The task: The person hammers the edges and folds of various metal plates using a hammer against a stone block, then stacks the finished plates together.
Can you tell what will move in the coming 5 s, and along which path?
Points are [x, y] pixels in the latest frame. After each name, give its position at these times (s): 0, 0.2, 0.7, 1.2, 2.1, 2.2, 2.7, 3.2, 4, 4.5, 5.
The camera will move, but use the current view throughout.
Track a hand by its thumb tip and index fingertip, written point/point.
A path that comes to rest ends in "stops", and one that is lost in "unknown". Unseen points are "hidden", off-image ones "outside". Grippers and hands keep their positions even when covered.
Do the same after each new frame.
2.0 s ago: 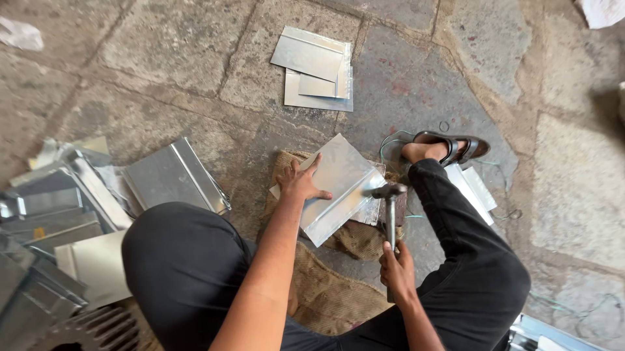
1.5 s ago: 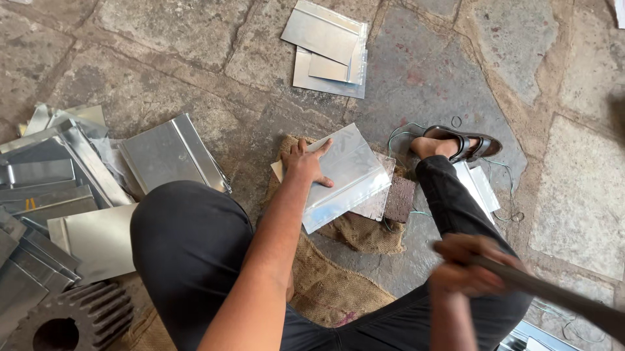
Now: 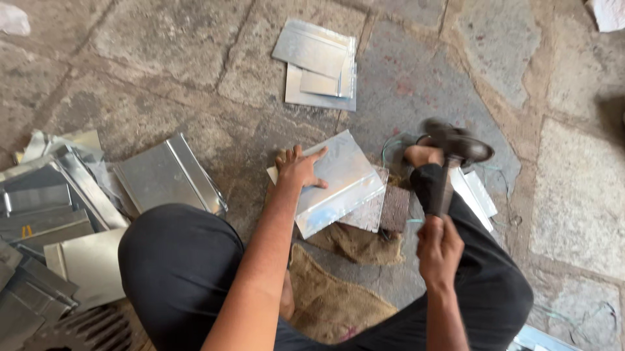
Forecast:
steel hammer: [444, 185] [433, 201] [398, 204] [402, 208] [370, 225] [383, 226] [366, 224] [378, 230] [398, 210] [376, 226] [373, 238]
silver metal plate with one ridge: [334, 183] [334, 182] [333, 179] [338, 177] [349, 157] [352, 165] [350, 157] [354, 159] [342, 153] [335, 159] [314, 136]
left hand: [326, 191]/[325, 148] [328, 191]/[326, 147] [330, 186]/[323, 141] [332, 182]/[308, 137] [341, 160]/[307, 147] [340, 159]/[304, 143] [338, 155]/[305, 144] [337, 156]/[304, 145] [331, 153]/[300, 149] [326, 155]/[295, 151] [294, 137]/[284, 143]
right hand: [437, 224]/[423, 234] [419, 223]/[403, 229] [391, 226]/[382, 237] [394, 229]/[388, 243] [375, 254]/[375, 265] [385, 259]/[380, 265] [376, 250]/[373, 257] [379, 255]/[374, 268] [403, 255]/[395, 270] [381, 250]/[382, 268] [367, 267]/[375, 281]

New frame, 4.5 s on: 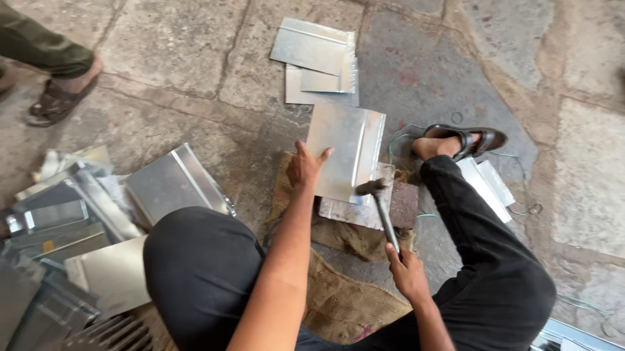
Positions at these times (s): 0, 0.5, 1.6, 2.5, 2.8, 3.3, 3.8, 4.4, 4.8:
steel hammer: [385, 220] [384, 231] [398, 208] [396, 202] [398, 203] [407, 218] [396, 208] [394, 223] [391, 213]
silver metal plate with one ridge: [344, 153] [324, 131] [302, 87] stops
two-ridged metal plate with yellow marks: [110, 277] [110, 277] [110, 277] [141, 281] [141, 280] [137, 303] [133, 245] [307, 65] [336, 132]
left hand: [332, 151]/[301, 148] [299, 134]/[290, 141] [206, 271]/[185, 271] [167, 275]/[164, 288] [161, 285]/[171, 286] [162, 302]/[147, 310] [144, 242]/[131, 239] [253, 62]/[232, 37] [306, 118]/[295, 108]
right hand: [390, 244]/[392, 262] [378, 262]/[386, 275] [390, 240]/[397, 241] [386, 234]/[391, 231] [385, 233]/[388, 220] [390, 239]/[392, 217] [388, 237]/[390, 232] [385, 247]/[386, 246] [384, 237]/[380, 232]

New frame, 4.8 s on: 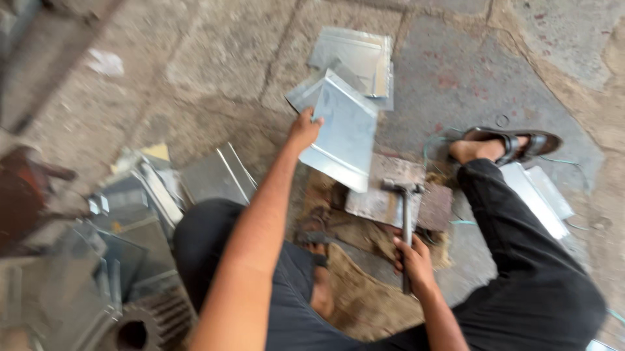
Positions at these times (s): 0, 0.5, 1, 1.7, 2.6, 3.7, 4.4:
steel hammer: [406, 216] [410, 211] [413, 209] [465, 218] [459, 204] [458, 205] [447, 201]
two-ridged metal plate with yellow marks: [341, 130] [344, 163] [347, 155] [372, 199] [378, 191] [365, 179] [367, 180]
left hand: [321, 119]/[313, 110] [324, 145]/[321, 134] [330, 141]/[327, 126] [351, 231]/[370, 216] [364, 229]/[382, 210] [340, 218]/[358, 186] [343, 173]/[323, 173]
right hand: [396, 240]/[394, 236] [398, 232]/[397, 228] [406, 229]/[399, 227] [455, 232]/[445, 229] [450, 226]/[440, 221] [447, 227]/[440, 221] [436, 226]/[434, 219]

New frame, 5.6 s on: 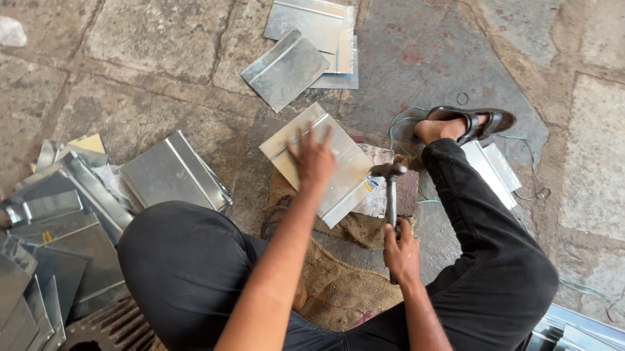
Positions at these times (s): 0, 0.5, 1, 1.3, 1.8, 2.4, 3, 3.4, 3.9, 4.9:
steel hammer: [392, 200] [405, 210] [397, 207] [543, 278] [469, 205] [488, 196] [453, 189] [404, 204] [401, 208] [480, 235]
two-ridged metal plate with yellow marks: [319, 164] [330, 152] stops
left hand: [330, 154]/[328, 127] [354, 162]/[361, 142] [346, 164]/[348, 139] stops
right hand: [390, 227]/[391, 226] [398, 229]/[395, 234] [390, 225]/[388, 228] [479, 277]/[457, 251] [453, 236]/[440, 237] [469, 232]/[449, 232] [441, 229]/[430, 233] [402, 225]/[407, 233] [397, 226]/[396, 234] [434, 241]/[426, 231]

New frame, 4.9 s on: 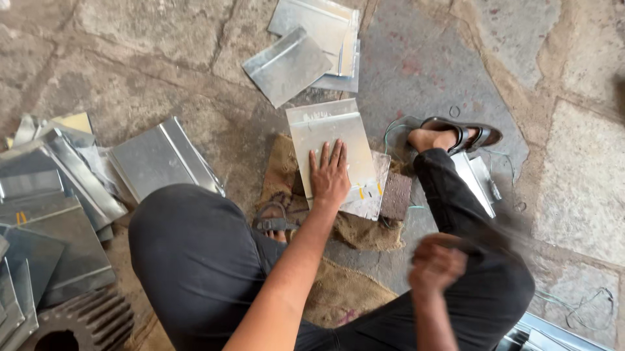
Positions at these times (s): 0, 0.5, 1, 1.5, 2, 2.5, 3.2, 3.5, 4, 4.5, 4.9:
steel hammer: [478, 244] [551, 274] [447, 220] [474, 229] [438, 215] [399, 209] [387, 216] [383, 218] [368, 221] [373, 223] [402, 213]
left hand: [343, 169]/[344, 145] [343, 167]/[342, 144] [340, 169]/[342, 143] [342, 168]/[343, 143] [340, 169]/[342, 142] [341, 168]/[341, 143] [292, 141]/[291, 143] [283, 152]/[276, 152] [274, 142]/[243, 147] [320, 156]/[282, 107] [323, 151]/[276, 120]
right hand: [436, 248]/[426, 238] [488, 275]/[467, 254] [420, 238]/[412, 242] [434, 245]/[426, 236] [418, 224]/[411, 232] [395, 232]/[393, 242] [386, 237]/[386, 250] [384, 239]/[381, 247] [371, 241]/[373, 249] [377, 244]/[383, 242] [401, 238]/[391, 251]

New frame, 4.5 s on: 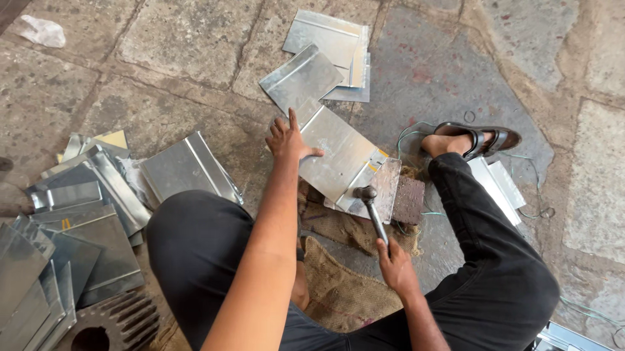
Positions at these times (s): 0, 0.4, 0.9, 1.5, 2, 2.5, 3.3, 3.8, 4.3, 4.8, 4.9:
steel hammer: [376, 220] [401, 207] [394, 226] [454, 263] [547, 307] [459, 216] [538, 259] [396, 202] [376, 211] [378, 213] [392, 208]
left hand: [324, 155]/[288, 110] [327, 150]/[282, 122] [325, 150]/[279, 123] [325, 147]/[281, 122] [325, 144]/[280, 121] [323, 143]/[280, 121] stops
right hand: [380, 240]/[388, 240] [400, 232]/[392, 245] [374, 243]/[380, 253] [410, 258]/[401, 251] [504, 279]/[472, 276] [446, 254]/[430, 264] [490, 265]/[459, 252] [406, 244]/[396, 259] [389, 243]/[388, 249] [389, 237]/[385, 254] [397, 234]/[390, 255]

